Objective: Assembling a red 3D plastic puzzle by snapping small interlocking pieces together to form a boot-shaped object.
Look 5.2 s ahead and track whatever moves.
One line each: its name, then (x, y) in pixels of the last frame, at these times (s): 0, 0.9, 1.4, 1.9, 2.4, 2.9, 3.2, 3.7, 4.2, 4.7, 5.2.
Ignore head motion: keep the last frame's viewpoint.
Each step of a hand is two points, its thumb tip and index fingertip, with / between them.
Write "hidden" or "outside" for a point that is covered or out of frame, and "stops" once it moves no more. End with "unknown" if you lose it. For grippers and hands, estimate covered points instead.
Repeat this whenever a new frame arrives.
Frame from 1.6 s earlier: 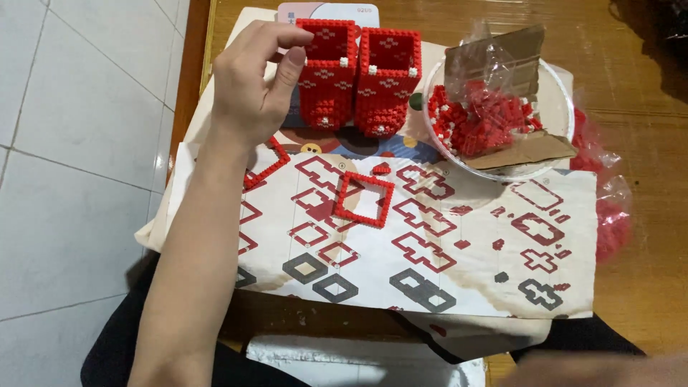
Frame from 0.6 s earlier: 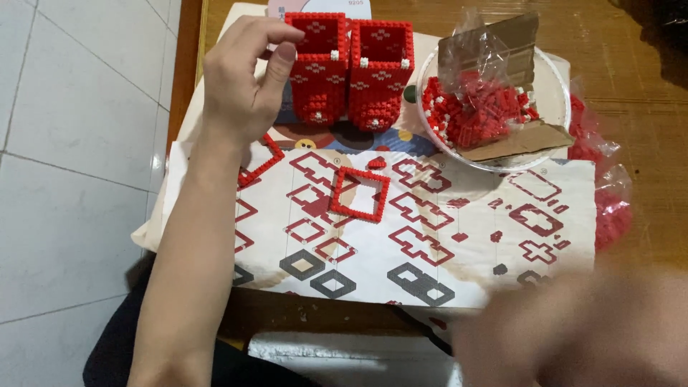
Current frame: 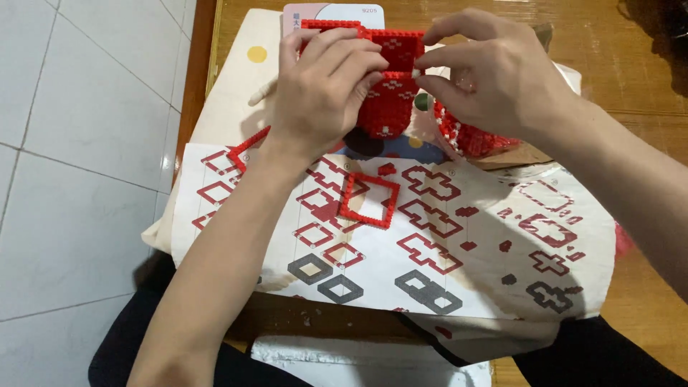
red brick boot: (389, 84) (389, 95) (390, 94) (397, 84) (397, 84) (391, 94) (385, 95) (388, 98) stops
tiny white brick: (416, 73) hidden hidden (574, 107) (526, 149) (415, 88) (413, 78) (418, 76) (413, 84) stops
left hand: (378, 68)/(381, 60) (388, 72)/(380, 68) (384, 74)/(378, 69) (379, 108)/(413, 112) (402, 168)/(439, 168) (382, 67)/(385, 64) (372, 64)/(375, 58) (374, 70)/(379, 66) (376, 71)/(378, 69) (371, 70)/(382, 70) (385, 80)/(396, 73)
right hand: (421, 79)/(418, 63) (419, 63)/(420, 62) (547, 82)/(564, 74) (581, 105)/(587, 97) (514, 143)/(522, 138) (406, 91)/(414, 81) (412, 83)/(417, 72) (435, 78)/(426, 69) (427, 82)/(419, 79) (417, 91)/(416, 76) (414, 82)/(416, 72)

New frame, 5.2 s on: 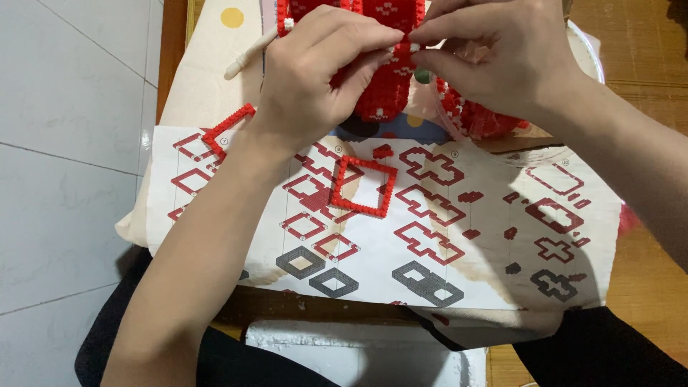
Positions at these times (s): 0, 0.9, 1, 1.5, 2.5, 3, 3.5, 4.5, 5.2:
left hand: (380, 44)/(394, 35) (372, 36)/(378, 24) (373, 37)/(377, 22) (370, 34)/(378, 24) (370, 39)/(382, 32) (377, 33)/(393, 23) (403, 39)/(407, 37) (399, 38)/(402, 40) (397, 39)/(401, 36)
right hand: (413, 47)/(416, 35) (420, 44)/(420, 31) (421, 44)/(421, 31) (414, 40)/(410, 32) (414, 50)/(413, 43) (486, 79)/(495, 28) (473, 103)/(474, 81) (494, 68)/(487, 38) unknown

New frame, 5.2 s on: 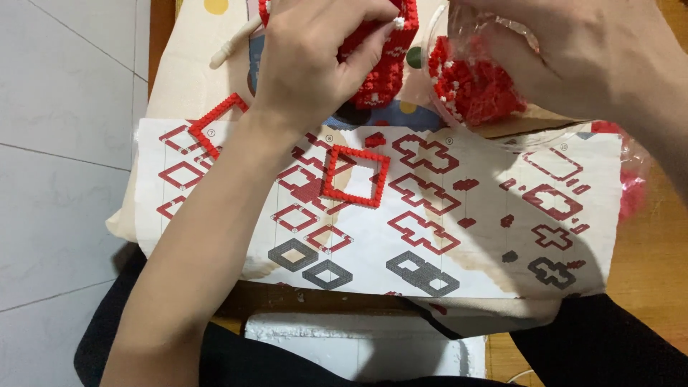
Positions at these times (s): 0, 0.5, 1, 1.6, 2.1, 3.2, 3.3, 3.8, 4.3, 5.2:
red brick boot: (388, 56) (373, 42) (373, 42) (395, 56) (399, 57) (402, 60) (402, 57) (395, 61) (398, 55) (348, 50)
small red brick: hidden hidden hidden (492, 57) (494, 103) hidden hidden hidden hidden hidden
left hand: (385, 19)/(388, 15) (409, 148)/(405, 145) (406, 174)/(391, 164) (401, 12)/(398, 17) (403, 18)/(397, 20) (400, 23)/(397, 24) (400, 20)/(398, 27) (391, 27)/(398, 31) (404, 8)/outside (366, 8)/outside

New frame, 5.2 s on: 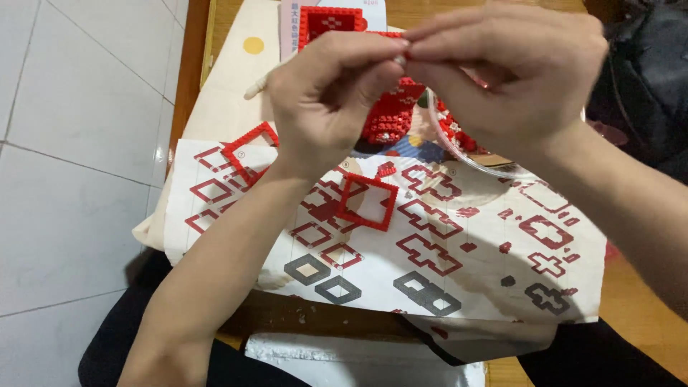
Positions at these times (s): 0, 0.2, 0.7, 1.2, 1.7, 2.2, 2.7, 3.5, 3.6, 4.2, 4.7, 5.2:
tiny white brick: (399, 60) (368, 38) (388, 59) hidden hidden hidden hidden hidden hidden (383, 69) (385, 80) (382, 80)
small red brick: hidden hidden hidden hidden hidden hidden (366, 109) (373, 106) (376, 104) (400, 67) (403, 74) (400, 73)
left hand: (395, 69)/(399, 50) (362, 44)/(369, 30) (386, 67)/(390, 49) (381, 79)/(390, 66) (378, 87)/(380, 82) (369, 91)/(360, 90) (351, 112)/(320, 81) (354, 112)/(318, 69) (358, 112)/(327, 71) (384, 86)/(382, 63) (381, 86)/(381, 72) (379, 89)/(381, 76)
right hand: (403, 53)/(415, 56) (369, 42)/(382, 40) (392, 67)/(406, 64) (396, 73)/(402, 80) (405, 77)/(399, 95) (387, 76)/(387, 86) (363, 99)/(385, 118) (371, 98)/(393, 93) (379, 98)/(401, 88) (393, 68)/(455, 65) (402, 72)/(462, 50) (394, 76)/(447, 65)

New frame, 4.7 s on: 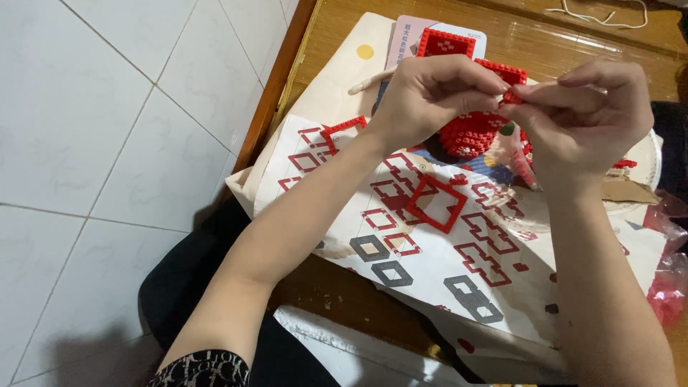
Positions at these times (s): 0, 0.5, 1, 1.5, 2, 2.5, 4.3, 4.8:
tiny white brick: (500, 98) (498, 98) (493, 89) (512, 119) (514, 129) (514, 112) hidden hidden
small red brick: (512, 97) (510, 96) (502, 95) (528, 127) (532, 135) (526, 128) hidden hidden
left hand: (493, 103)/(500, 91) (493, 104)/(499, 94) (488, 98)/(488, 92) (509, 128)/(509, 109) (509, 135)/(510, 116) (508, 125)/(499, 115) (291, 105)/(300, 117) (291, 105)/(300, 119)
right hand: (505, 97)/(569, 88) (498, 98)/(552, 98) (498, 102)/(531, 79) (522, 126)/(578, 112) (537, 140)/(593, 139) (521, 139)/(579, 130) outside unknown

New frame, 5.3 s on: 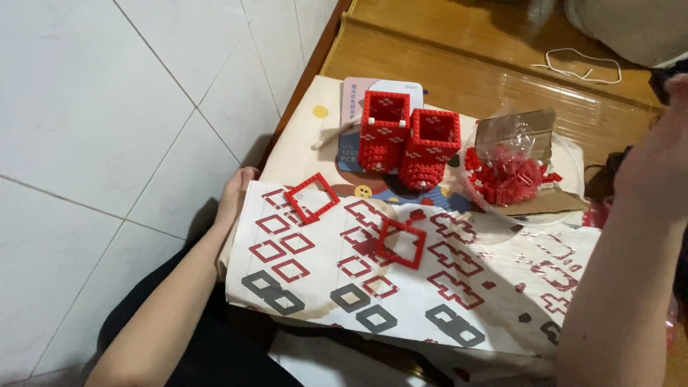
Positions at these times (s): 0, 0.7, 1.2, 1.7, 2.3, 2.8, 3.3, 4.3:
tiny white brick: hidden hidden hidden (428, 189) hidden hidden hidden (453, 181)
small red brick: hidden (489, 147) (416, 182) (435, 188) (480, 223) (468, 220) (459, 217) (465, 182)
left hand: (251, 167)/(259, 179) (226, 149)/(232, 153) (361, 186)/(376, 182) (424, 185)/(427, 176) (469, 219)/(472, 214) (457, 214)/(461, 207) (449, 208)/(450, 205) (432, 185)/(434, 158)
right hand: outside/(669, 90) (491, 147)/(497, 150) (416, 187)/(423, 184) (427, 194)/(440, 187) (461, 249)/(491, 225) (454, 244)/(482, 227) (450, 240)/(473, 221) (457, 177)/(471, 166)

